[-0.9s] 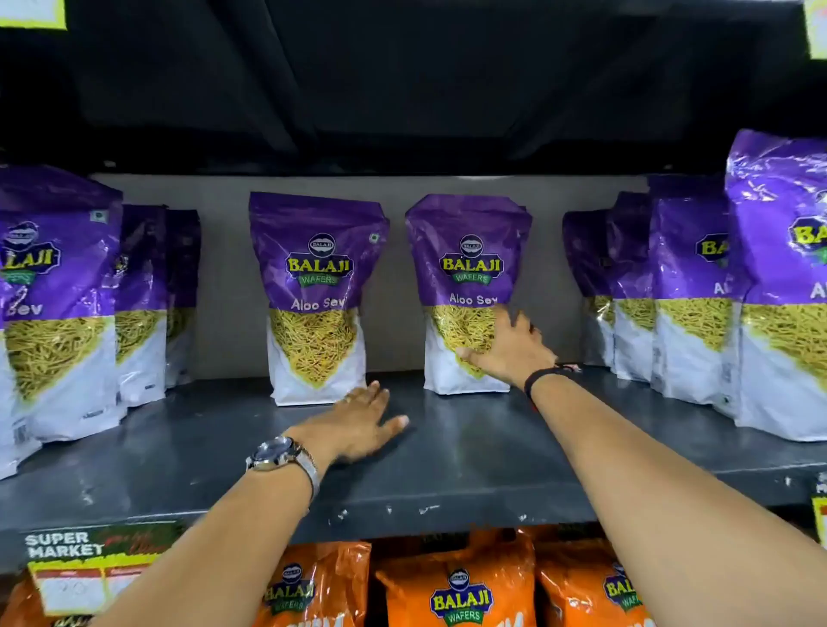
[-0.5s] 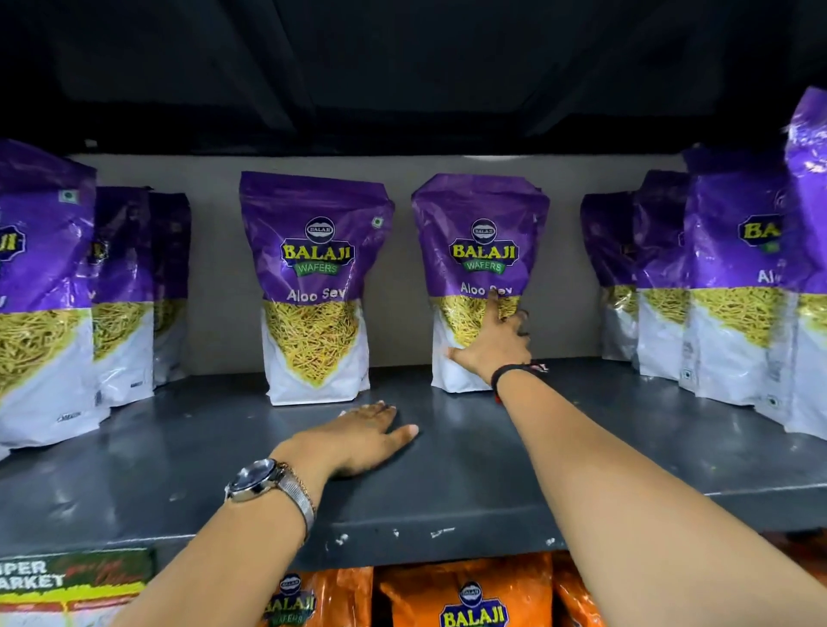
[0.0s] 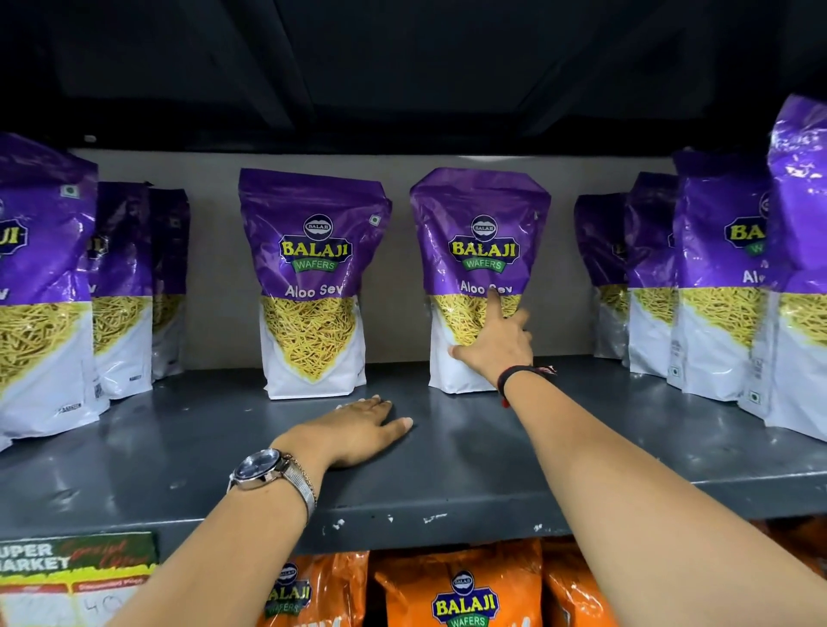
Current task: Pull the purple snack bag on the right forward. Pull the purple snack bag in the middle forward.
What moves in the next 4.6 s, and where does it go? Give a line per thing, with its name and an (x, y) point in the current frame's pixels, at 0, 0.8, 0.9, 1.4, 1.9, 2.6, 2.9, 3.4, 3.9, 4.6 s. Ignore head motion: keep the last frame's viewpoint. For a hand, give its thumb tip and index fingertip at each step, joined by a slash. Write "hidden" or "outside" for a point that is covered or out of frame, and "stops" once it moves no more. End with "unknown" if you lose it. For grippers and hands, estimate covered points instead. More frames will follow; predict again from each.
purple Balaji Aloo Sev bag: (479, 278) (524, 279) (529, 277) (543, 278) (546, 278) (568, 281) stops
purple Balaji Aloo Sev bag: (313, 283) (313, 283) (313, 283) (313, 283) (313, 283) (313, 283) (314, 283) (312, 282) (294, 286) (272, 290)
left hand: (410, 421)/(391, 396) (411, 420)/(392, 397) (412, 419)/(394, 400) (411, 421)/(396, 401) (414, 420)/(400, 409) (210, 427)/(208, 420) (215, 428)/(207, 412) (212, 427)/(205, 412) (210, 427)/(201, 408) (211, 428)/(210, 419)
right hand: (454, 347)/(492, 288) (487, 379)/(547, 291) (491, 385)/(554, 290) (497, 395)/(570, 291) (490, 394)/(598, 276) (247, 341)/(319, 278) (266, 351)/(329, 284) (258, 357)/(319, 279) (227, 390)/(302, 283) (171, 422)/(275, 286)

